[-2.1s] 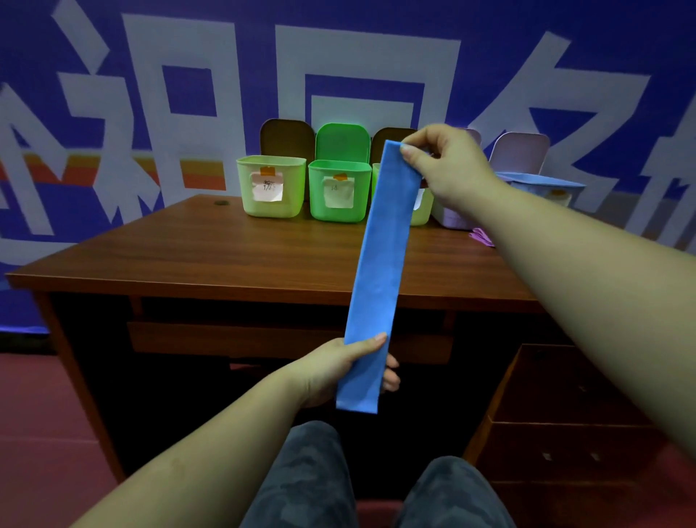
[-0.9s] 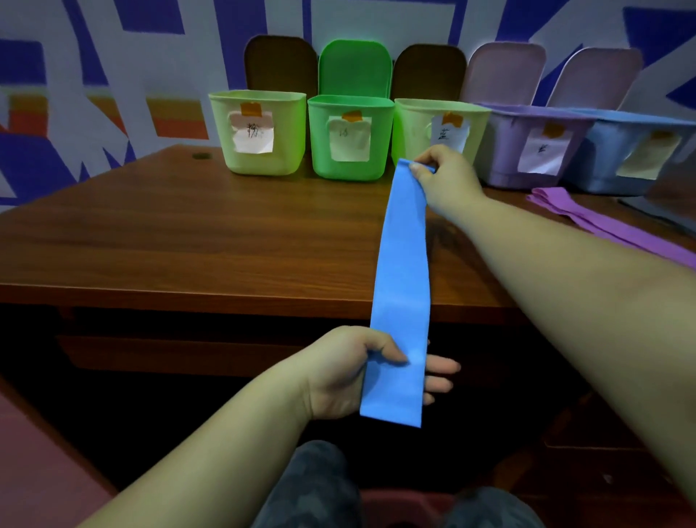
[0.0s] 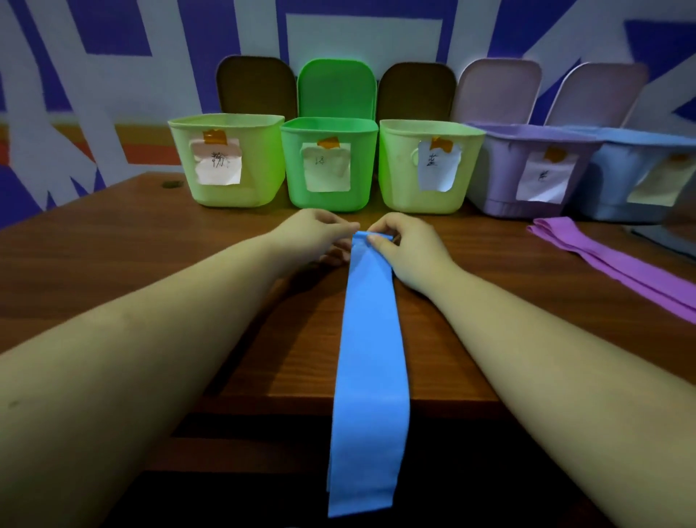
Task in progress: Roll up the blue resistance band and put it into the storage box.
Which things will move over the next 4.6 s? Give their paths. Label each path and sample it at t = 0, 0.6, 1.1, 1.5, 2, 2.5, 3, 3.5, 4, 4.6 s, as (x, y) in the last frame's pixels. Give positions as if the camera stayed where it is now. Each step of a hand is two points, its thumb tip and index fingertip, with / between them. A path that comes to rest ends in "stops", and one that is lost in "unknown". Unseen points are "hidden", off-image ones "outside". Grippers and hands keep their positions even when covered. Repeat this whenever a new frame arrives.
blue resistance band: (371, 365) (383, 354) (382, 353) (381, 360) (383, 365) (382, 368) (380, 370) (380, 375) stops
left hand: (358, 225)/(358, 234) (366, 229)/(361, 230) (369, 223)/(363, 229) (372, 247)/(367, 244) (368, 249)/(367, 247) (361, 249)/(367, 247) (359, 255)/(368, 249) (363, 260)/(369, 248) (363, 259)/(369, 251) (362, 263)/(369, 256)
right hand: (368, 234)/(367, 237) (381, 215)/(374, 231) (379, 230)/(375, 229) (376, 243)/(373, 244) (374, 245)/(371, 248) (374, 250)/(371, 250) (378, 255)/(375, 253) (379, 253)/(375, 254) (377, 258)/(369, 250) (377, 259)/(375, 257)

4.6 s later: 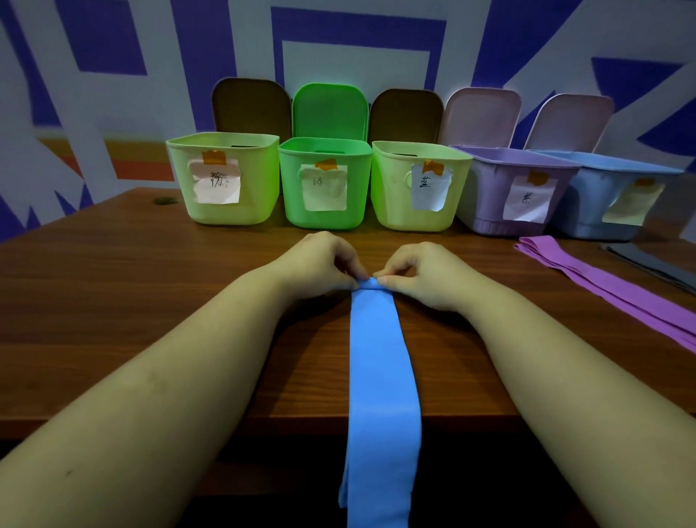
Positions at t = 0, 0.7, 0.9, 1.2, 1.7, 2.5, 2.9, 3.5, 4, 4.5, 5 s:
blue resistance band: (384, 400) (380, 399) (380, 399) (379, 399) (381, 398) (380, 402) (383, 402) (379, 412) (412, 418) outside outside
left hand: (360, 286)/(367, 279) (366, 282)/(366, 280) (368, 288)/(368, 282) (369, 280)/(365, 285) (366, 296)/(367, 284) (377, 305)/(372, 304) (377, 323)/(373, 306) (379, 342)/(377, 323) (401, 356)/(412, 324) outside/(515, 461) unknown
right hand: (375, 281)/(372, 280) (371, 282)/(375, 282) (368, 280)/(370, 268) (368, 288)/(377, 286) (376, 289)/(379, 280) (380, 318)/(381, 306) (381, 324)/(381, 308) (378, 333)/(380, 324) (410, 347)/(414, 332) outside unknown

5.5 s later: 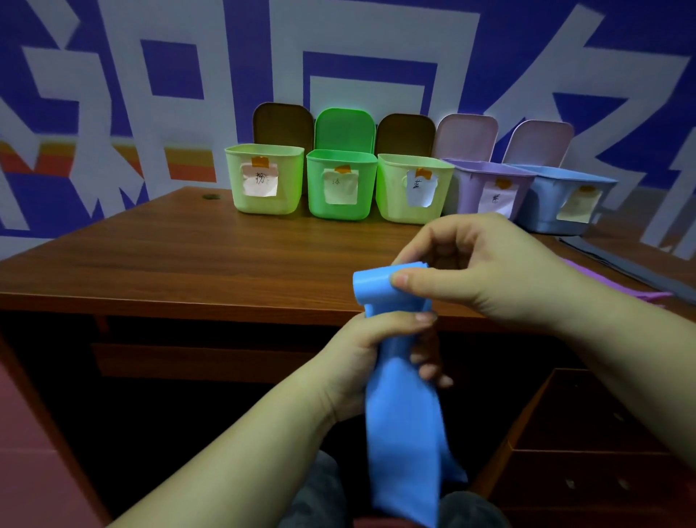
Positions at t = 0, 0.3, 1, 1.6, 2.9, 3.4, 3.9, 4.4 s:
blue resistance band: (399, 365) (410, 326) (435, 348) (408, 353) (389, 389) (389, 356) (376, 389) (376, 365)
left hand: (450, 342)/(435, 339) (422, 358)/(462, 344) (478, 318)/(488, 281) (436, 349)/(463, 337) (407, 296)/(452, 347) (426, 368)/(438, 362) (388, 310)/(428, 369) (407, 393)/(417, 382)
right hand: (386, 281)/(389, 274) (403, 272)/(399, 264) (379, 265)/(386, 263) (419, 265)/(408, 262) (391, 342)/(391, 310) (394, 308)/(379, 290) (381, 356)/(373, 327) (383, 326)/(371, 307)

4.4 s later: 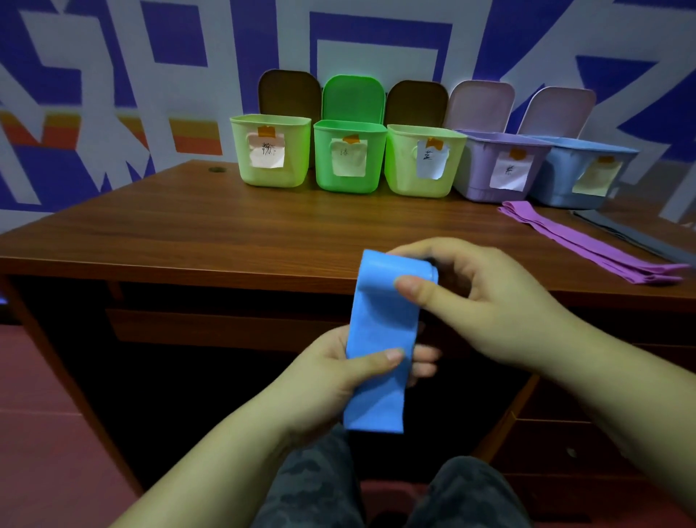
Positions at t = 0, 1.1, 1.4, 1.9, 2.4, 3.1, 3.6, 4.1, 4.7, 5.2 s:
blue resistance band: (384, 324) (379, 340) (369, 342) (385, 322) (393, 312) (384, 310) (407, 319) (389, 319) (414, 300) (432, 299)
left hand: (415, 351)/(424, 343) (383, 291)/(432, 321) (393, 315)/(417, 320) (372, 288)/(412, 304) (390, 301)/(408, 301) (370, 265)/(383, 293) (389, 276)/(403, 298) (369, 272)/(375, 299) (454, 296)/(417, 276) (459, 300)/(430, 291)
right hand: (392, 284)/(380, 266) (376, 309)/(366, 283) (364, 351)/(356, 293) (389, 337)/(367, 289) (398, 332)/(381, 288) (399, 327)/(392, 253) (427, 255)/(369, 278) (394, 283)/(370, 315) (441, 256)/(424, 303) (443, 249)/(427, 295)

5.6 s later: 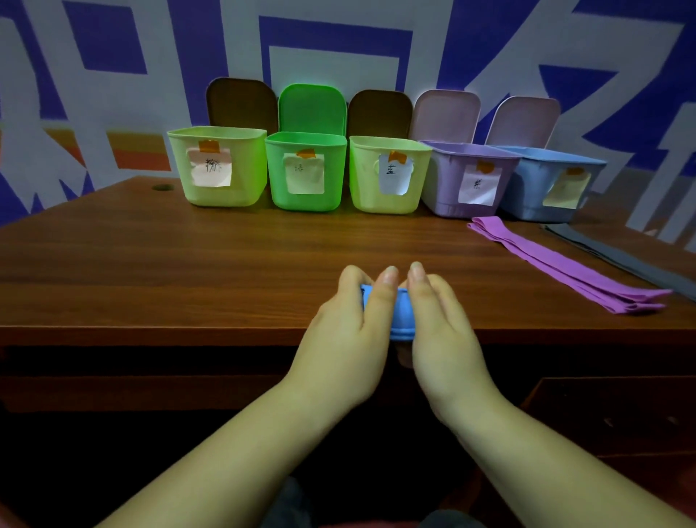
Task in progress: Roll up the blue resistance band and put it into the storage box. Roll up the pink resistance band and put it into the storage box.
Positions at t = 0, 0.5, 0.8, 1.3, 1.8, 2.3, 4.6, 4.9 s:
blue resistance band: (397, 312) (402, 225) (403, 190) (420, 85) outside outside (380, 165) (380, 165)
left hand: (393, 262)/(379, 303) (394, 200)/(393, 229) (396, 171)/(401, 196) (415, 89)/(415, 112) outside outside (374, 126)/(369, 133) (394, 40)/(389, 35)
right hand: (408, 265)/(386, 293) (405, 207)/(400, 229) (406, 180)/(404, 197) (425, 95)/(424, 108) outside outside (384, 124)/(394, 129) (405, 43)/(406, 31)

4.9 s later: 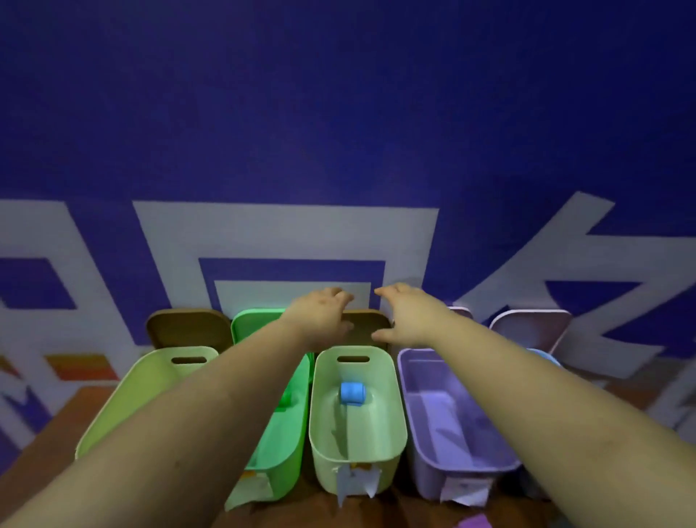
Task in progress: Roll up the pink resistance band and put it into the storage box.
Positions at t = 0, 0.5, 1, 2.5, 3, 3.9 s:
pinkish-purple resistance band: (475, 521) (475, 521) (475, 521) outside outside outside
left hand: (354, 319)/(352, 288) (387, 294)/(383, 245) (358, 427)/(361, 380) (471, 521)/(450, 502) outside unknown
right hand: (368, 332)/(374, 285) (408, 313)/(407, 236) (362, 462)/(366, 382) outside outside unknown

